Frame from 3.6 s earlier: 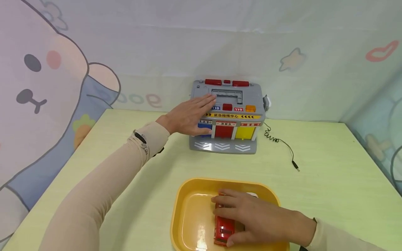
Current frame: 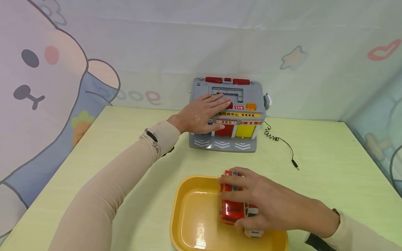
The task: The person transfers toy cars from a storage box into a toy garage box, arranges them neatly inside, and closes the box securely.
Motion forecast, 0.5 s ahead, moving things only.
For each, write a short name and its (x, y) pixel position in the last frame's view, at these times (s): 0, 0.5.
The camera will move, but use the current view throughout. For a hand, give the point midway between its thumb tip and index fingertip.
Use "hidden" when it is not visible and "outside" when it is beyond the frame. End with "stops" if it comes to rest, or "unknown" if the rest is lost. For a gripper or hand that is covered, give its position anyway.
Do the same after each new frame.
red toy fire truck: (232, 199) (239, 190)
right hand: (222, 207) (227, 197)

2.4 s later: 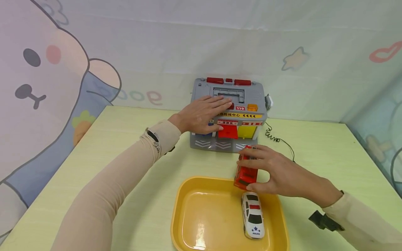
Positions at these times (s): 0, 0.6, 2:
red toy fire truck: (247, 170) (248, 164) (247, 156)
right hand: (237, 173) (238, 167) (238, 159)

